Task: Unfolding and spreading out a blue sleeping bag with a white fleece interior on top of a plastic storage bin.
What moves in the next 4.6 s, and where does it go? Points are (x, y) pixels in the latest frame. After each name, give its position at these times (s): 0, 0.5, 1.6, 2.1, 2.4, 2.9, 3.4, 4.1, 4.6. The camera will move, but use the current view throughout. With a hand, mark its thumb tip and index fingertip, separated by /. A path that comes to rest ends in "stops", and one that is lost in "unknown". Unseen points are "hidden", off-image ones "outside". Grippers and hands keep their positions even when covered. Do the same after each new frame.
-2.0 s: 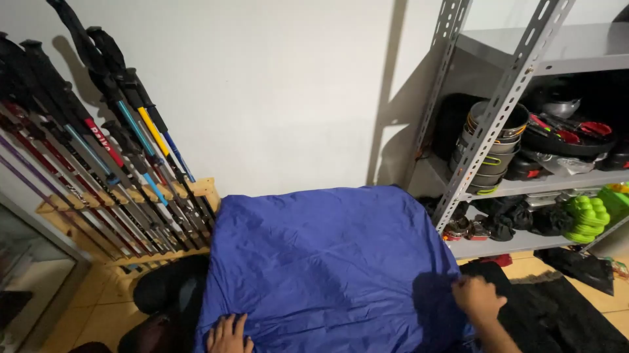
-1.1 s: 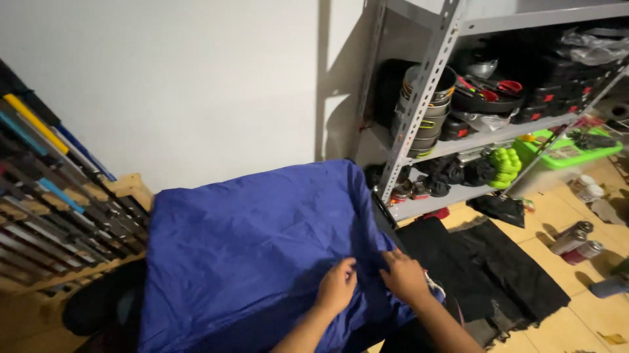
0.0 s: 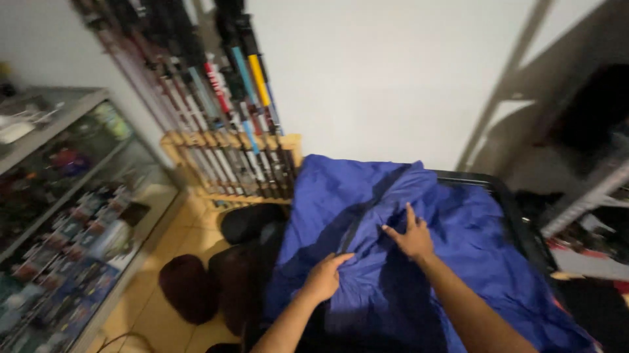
blue sleeping bag: (403, 255) (389, 240) (374, 239) (354, 234) (366, 245) (401, 253) (396, 253) (440, 165) (421, 255)
left hand: (333, 272)/(353, 254) (289, 258)/(296, 240) (289, 283)/(287, 269) (189, 271)/(188, 261) (258, 265)/(274, 248) (244, 274)/(252, 254) (301, 289)/(318, 283) (301, 151)/(313, 128) (268, 294)/(289, 280)
right hand: (383, 227)/(409, 203) (336, 204)/(338, 199) (315, 237)/(317, 230) (246, 221)/(245, 215) (288, 243)/(291, 231) (450, 277)/(454, 257) (524, 298)/(537, 290) outside (583, 318)/(587, 329)

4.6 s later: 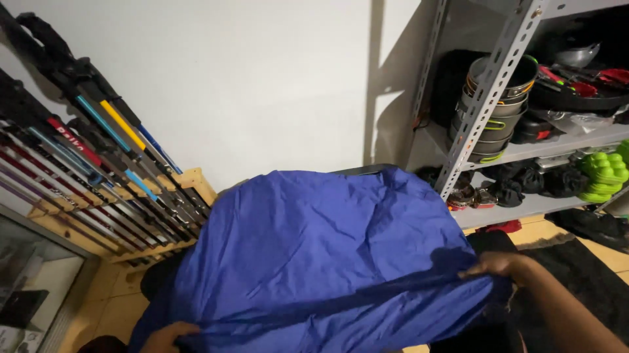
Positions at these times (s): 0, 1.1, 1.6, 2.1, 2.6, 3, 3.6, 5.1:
blue sleeping bag: (324, 260) (331, 256) (330, 240) (322, 269) (314, 260) (319, 257) (319, 255) (325, 259)
left hand: (178, 352)/(202, 327) (220, 322)/(207, 302) (161, 331)/(174, 311) (214, 344)/(219, 331) (443, 291)/(446, 279) (466, 289)/(460, 281) (457, 284)/(453, 277) (451, 319)/(452, 304)
right hand: (458, 276)/(465, 283) (468, 251)/(470, 254) (487, 259)/(495, 247) (487, 269)/(487, 258) (475, 279)/(472, 275) (470, 281)/(471, 281) (464, 282)/(464, 280) (479, 272)/(487, 274)

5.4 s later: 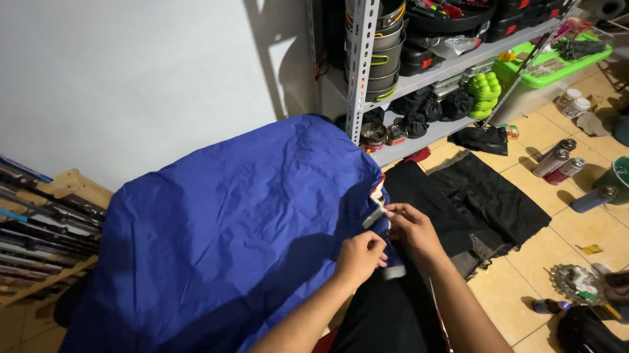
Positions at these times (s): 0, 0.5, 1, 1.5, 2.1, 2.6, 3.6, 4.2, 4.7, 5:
blue sleeping bag: (231, 235) (230, 234) (230, 237) (236, 239) (241, 236) (246, 226) (244, 234) (235, 219) stops
left hand: (382, 244)/(384, 246) (380, 233)/(377, 235) (382, 238)/(384, 244) (371, 246)/(373, 252) (347, 247)/(348, 252) (317, 259)/(315, 267) (278, 291)/(274, 299) (230, 288)/(225, 295) (233, 302)/(227, 286) (214, 311)/(200, 296)
right hand: (385, 214)/(386, 208) (385, 224)/(387, 218) (383, 215)/(381, 206) (413, 201)/(411, 197) (359, 245)/(355, 233) (370, 233)/(361, 225) (309, 268)/(302, 257) (342, 227)/(340, 218) (320, 261)/(304, 237) (296, 249)/(271, 235)

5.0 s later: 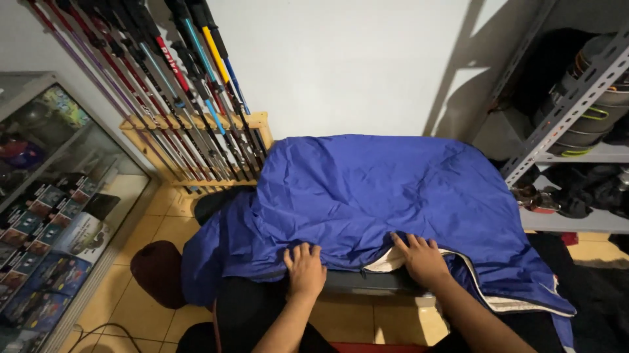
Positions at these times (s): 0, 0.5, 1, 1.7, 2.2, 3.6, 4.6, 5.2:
blue sleeping bag: (374, 206) (373, 193) (384, 205) (382, 208) (386, 207) (368, 199) (369, 192) (380, 198)
left hand: (323, 267)/(319, 249) (293, 259)/(294, 237) (263, 226)/(269, 212) (370, 264)/(368, 260) (383, 268)/(379, 269) (310, 246)/(311, 247) (306, 241)/(306, 246) (331, 248)/(329, 253)
right hand: (410, 257)/(393, 233) (462, 220)/(461, 205) (496, 267)/(492, 249) (412, 269)/(411, 259) (400, 273)/(398, 262) (322, 255)/(320, 243) (407, 214)/(408, 209) (484, 222)/(487, 218)

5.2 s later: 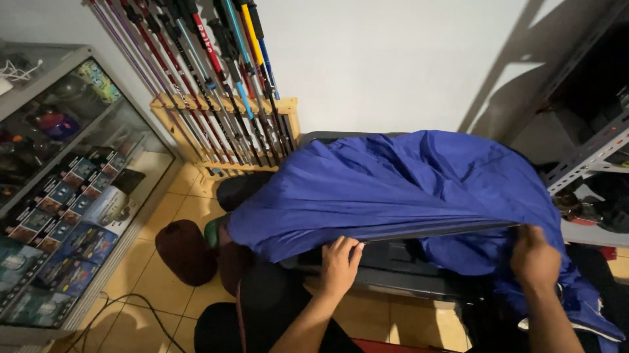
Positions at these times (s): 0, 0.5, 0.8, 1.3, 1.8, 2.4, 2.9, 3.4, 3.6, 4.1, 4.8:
blue sleeping bag: (413, 196) (416, 203) (419, 201) (423, 205) (423, 200) (421, 198) (421, 199) (421, 198) (422, 196) (425, 199) (427, 202)
left hand: (360, 245)/(357, 250) (359, 241)/(356, 246) (357, 241)/(354, 247) (349, 240)/(347, 247) (361, 245)/(357, 250) (360, 247)/(357, 256) (361, 250)/(356, 261) (364, 249)/(364, 251) (366, 249)/(366, 251) (376, 254)/(373, 258) (367, 246)/(361, 250)
right hand: (524, 231)/(527, 226) (577, 262)/(580, 261) (444, 246)/(444, 233) (381, 243)/(376, 238) (429, 236)/(429, 234) (384, 254)/(373, 232) (380, 227)/(374, 216) (395, 235)/(390, 219) (377, 257)/(373, 235) (410, 263)/(397, 245) (487, 248)/(490, 247)

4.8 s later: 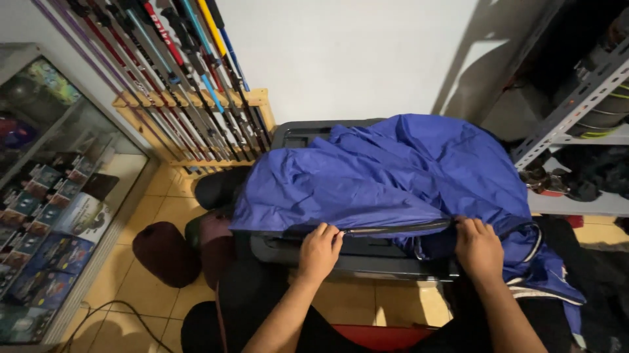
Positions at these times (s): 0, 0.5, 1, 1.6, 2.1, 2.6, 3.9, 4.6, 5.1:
blue sleeping bag: (398, 186) (404, 187) (403, 184) (396, 183) (422, 181) (424, 180) (420, 180) stops
left hand: (342, 234)/(336, 238) (341, 236)/(335, 239) (314, 226)/(310, 231) (274, 227)/(270, 230) (370, 216)/(365, 217) (381, 217)/(375, 221) (296, 206)/(291, 211) (324, 217)/(320, 218) (315, 223)/(308, 207)
right hand: (458, 227)/(461, 225) (355, 246)/(353, 226) (364, 235)/(362, 232) (373, 231)/(375, 227) (473, 215)/(476, 210) (394, 227)/(386, 207) (400, 214)/(394, 210) (334, 221)/(331, 213) (328, 219)/(324, 216)

